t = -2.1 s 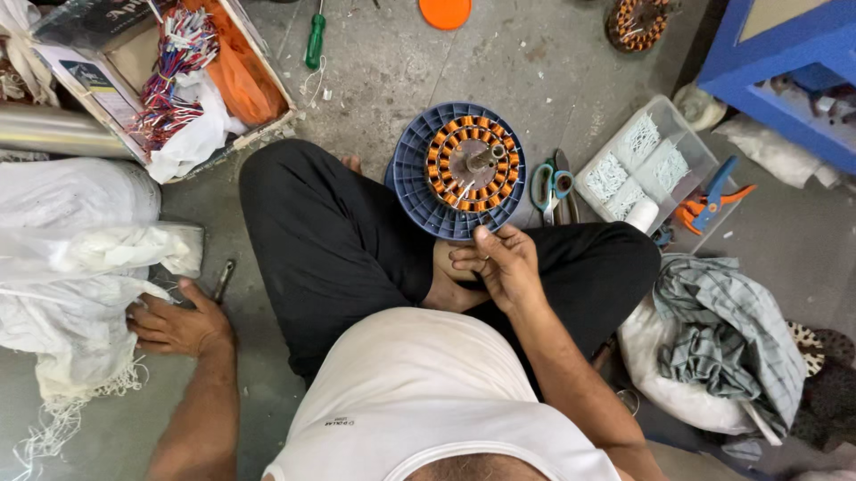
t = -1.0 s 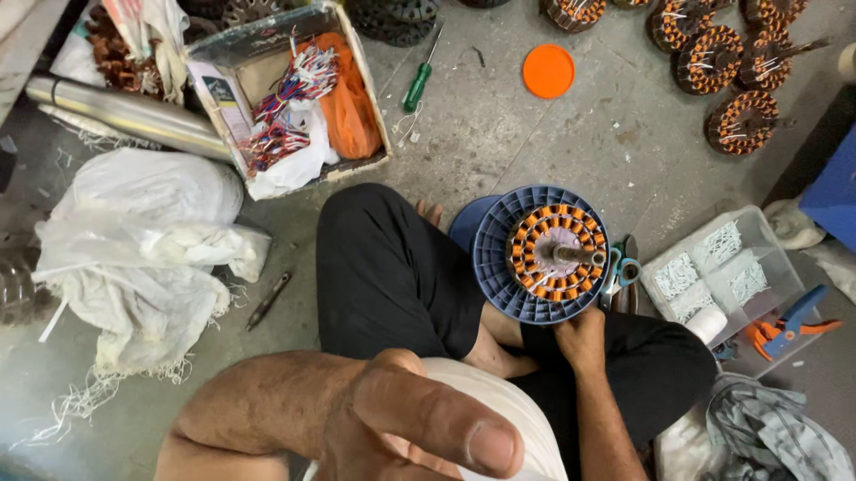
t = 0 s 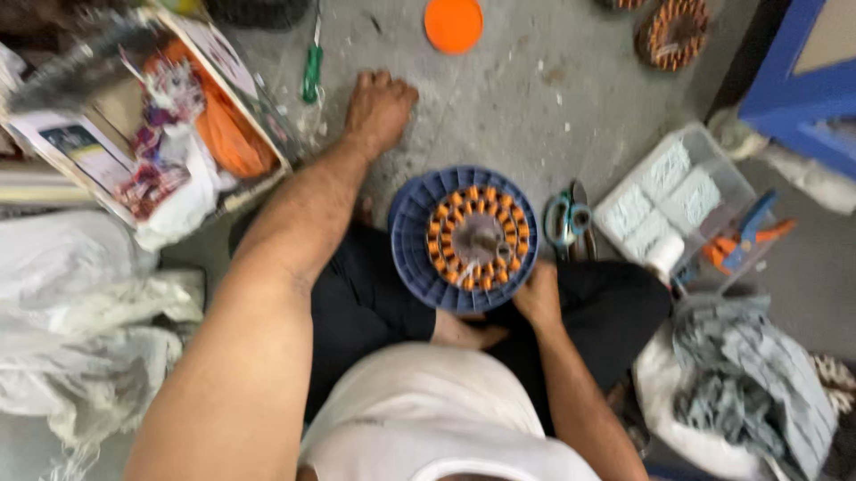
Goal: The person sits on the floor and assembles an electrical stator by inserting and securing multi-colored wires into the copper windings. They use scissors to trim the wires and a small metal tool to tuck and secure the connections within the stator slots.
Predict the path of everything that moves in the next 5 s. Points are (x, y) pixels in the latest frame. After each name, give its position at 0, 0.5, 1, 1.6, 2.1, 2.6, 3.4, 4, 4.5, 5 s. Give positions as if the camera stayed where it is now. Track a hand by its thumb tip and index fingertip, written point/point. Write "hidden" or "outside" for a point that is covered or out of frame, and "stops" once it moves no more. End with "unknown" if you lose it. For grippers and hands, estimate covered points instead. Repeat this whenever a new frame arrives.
cigarette: (401, 120) (384, 136) stops
banded bundle of multi-colored wires: (166, 102) (166, 102) (166, 102) (169, 73) (169, 68) (5, 167) (215, 394) (243, 307) (277, 227) (375, 98)
red and blue lead wire set with white sleeves: hidden hidden hidden hidden hidden hidden (222, 341) (390, 382) (457, 384) (567, 394)
left hand: (401, 106)/(412, 96) (414, 223)/(412, 205) (462, 280)/(455, 249) (161, 92)/(150, 71) (150, 52)/(149, 48) outside (150, 472)/(145, 356) (192, 286)/(221, 262) (265, 181)/(269, 172) (371, 38)/(379, 48)
right hand: (504, 270)/(506, 264) (555, 266)/(563, 256) (473, 270)/(494, 257) (590, 256)/(594, 261) (586, 256)/(594, 258) (480, 310)/(511, 299) (226, 361)/(229, 329) (394, 384)/(404, 362) (463, 390)/(474, 370) (580, 403)/(582, 388)

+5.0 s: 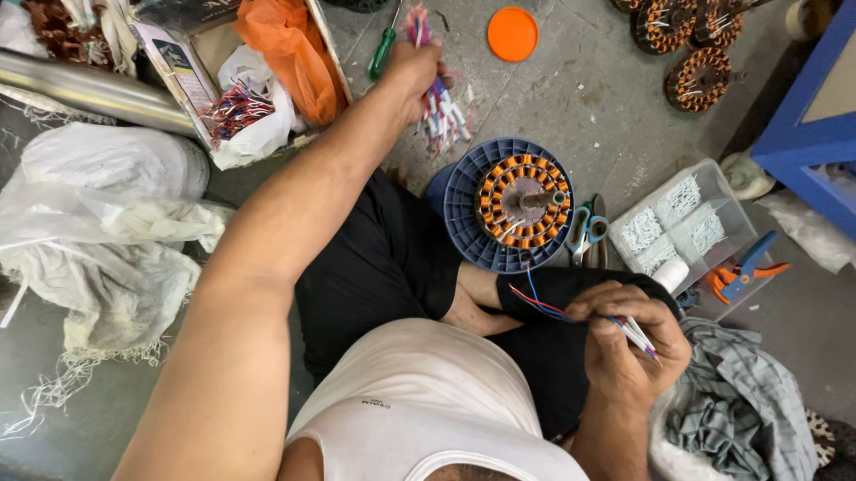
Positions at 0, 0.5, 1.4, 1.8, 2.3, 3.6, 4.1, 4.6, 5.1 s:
banded bundle of multi-colored wires: (433, 87) (502, 119) (494, 109) stops
red and blue lead wire set with white sleeves: (588, 318) (612, 302) (479, 314) (499, 310) (487, 321) (471, 240) (483, 237) stops
left hand: (440, 38)/(443, 49) (505, 79)/(505, 83) (500, 279)/(509, 264) (512, 305)/(516, 283) (487, 290)/(502, 297) (487, 246)/(488, 236) (498, 231)/(499, 222) (494, 231)/(498, 221) (487, 237)/(492, 223)
right hand: (600, 324)/(603, 314) (632, 305)/(633, 297) (504, 328)/(508, 327) (532, 296)/(543, 274) (522, 293)/(521, 287) (519, 240)/(509, 221) (516, 240)/(525, 234) (512, 231)/(518, 225) (509, 225)/(515, 221)

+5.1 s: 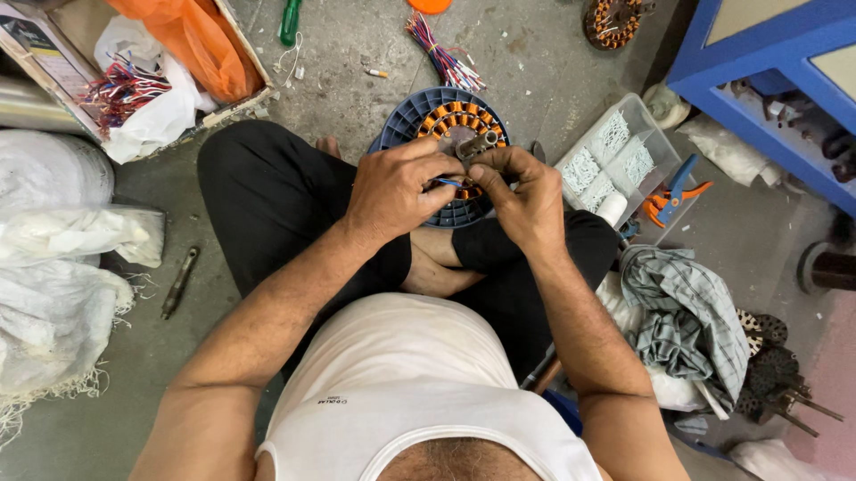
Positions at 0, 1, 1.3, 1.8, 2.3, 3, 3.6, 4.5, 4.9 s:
right hand: (474, 168)/(479, 164) (466, 180)/(475, 171) (468, 176)/(477, 169) (475, 172)/(482, 165) (466, 192)/(475, 184) (473, 169)/(482, 159) (471, 182)/(479, 173) (474, 174)/(482, 163) (467, 189)/(475, 177)

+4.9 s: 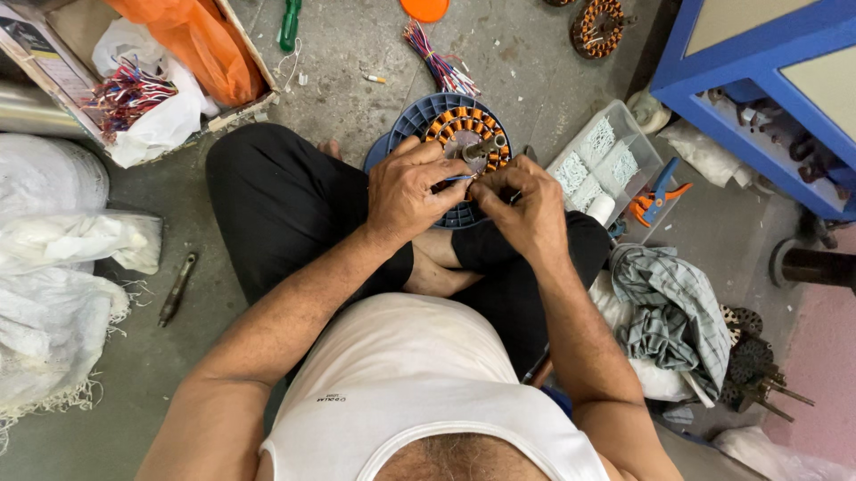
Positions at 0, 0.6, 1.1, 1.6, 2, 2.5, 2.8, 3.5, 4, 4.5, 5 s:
red and blue lead wire set with white sleeves: (453, 179) (457, 180) (458, 183) (463, 178) (468, 172) (466, 174) (462, 173) (471, 176) (466, 175) stops
teal-handled scissors: hidden hidden hidden (530, 187) (530, 187) (539, 176) (587, 198) (587, 242) (552, 229) (545, 223) (545, 222)
left hand: (467, 182)/(466, 167) (467, 181)/(467, 168) (467, 183)/(467, 170) (477, 182)/(476, 170) (483, 173)/(475, 162) (485, 181)/(475, 168) (481, 176)/(470, 163) (486, 182)/(479, 171) stops
right hand: (476, 191)/(483, 180) (480, 184)/(486, 173) (486, 177)/(492, 163) (553, 184)/(558, 177) (518, 189)/(542, 161) (527, 173)/(550, 158) (609, 197)/(633, 183) (592, 284)/(602, 251) (571, 280)/(566, 228) (564, 273)/(558, 221) (568, 271)/(556, 222)

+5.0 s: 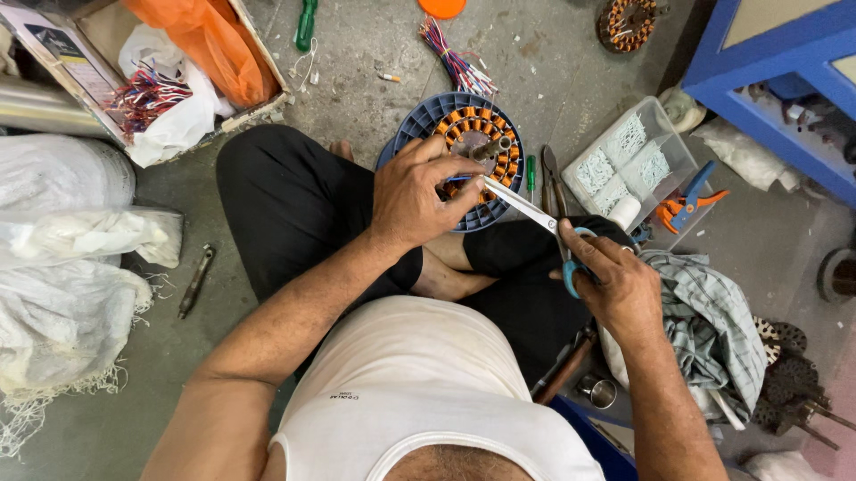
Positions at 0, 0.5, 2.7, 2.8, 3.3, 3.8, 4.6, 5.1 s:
cigarette: (389, 77) (389, 77) (389, 77) (389, 77) (401, 73) outside hidden hidden
teal-handled scissors: (551, 224) (556, 232) (500, 104) stops
left hand: (481, 186)/(475, 170) (484, 181)/(474, 167) (484, 196)/(482, 171) (486, 195)/(483, 168) (484, 191)/(483, 162) (483, 192)/(474, 166) (488, 208)/(486, 163) (430, 194)/(411, 155)
right hand: (577, 276)/(563, 225) (578, 282)/(572, 233) outside (396, 49)/(391, 37) (410, 77)/(410, 65) (449, 14)/outside (459, 206)/(472, 154) (468, 185)/(488, 138)

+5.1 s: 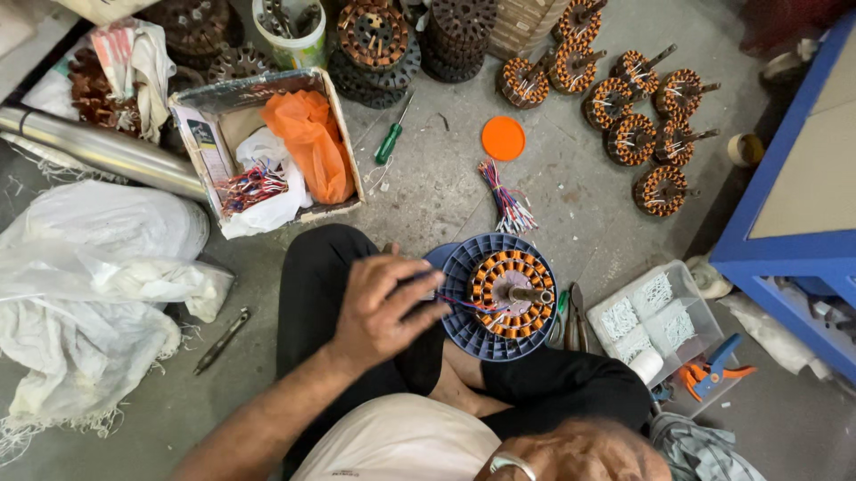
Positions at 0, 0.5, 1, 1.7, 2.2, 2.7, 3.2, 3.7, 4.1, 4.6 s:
cigarette: hidden (469, 149) (437, 176) (433, 181) (435, 178) hidden hidden hidden (432, 176) hidden
red and blue lead wire set with white sleeves: (461, 303) (449, 290) stops
left hand: (448, 312)/(440, 277) (381, 228)/(375, 214) (386, 218)/(383, 198) (393, 214)/(389, 199) (396, 217)/(391, 201) (396, 220)/(391, 202) stops
right hand: (490, 327)/(513, 293) (473, 178)/(470, 151) (439, 182)/(440, 173) (442, 190)/(437, 182) (447, 187)/(445, 180) (450, 191)/(442, 183) (442, 192)/(434, 184) (438, 187)/(433, 181) (441, 182)/(436, 176) (437, 190)/(432, 182)

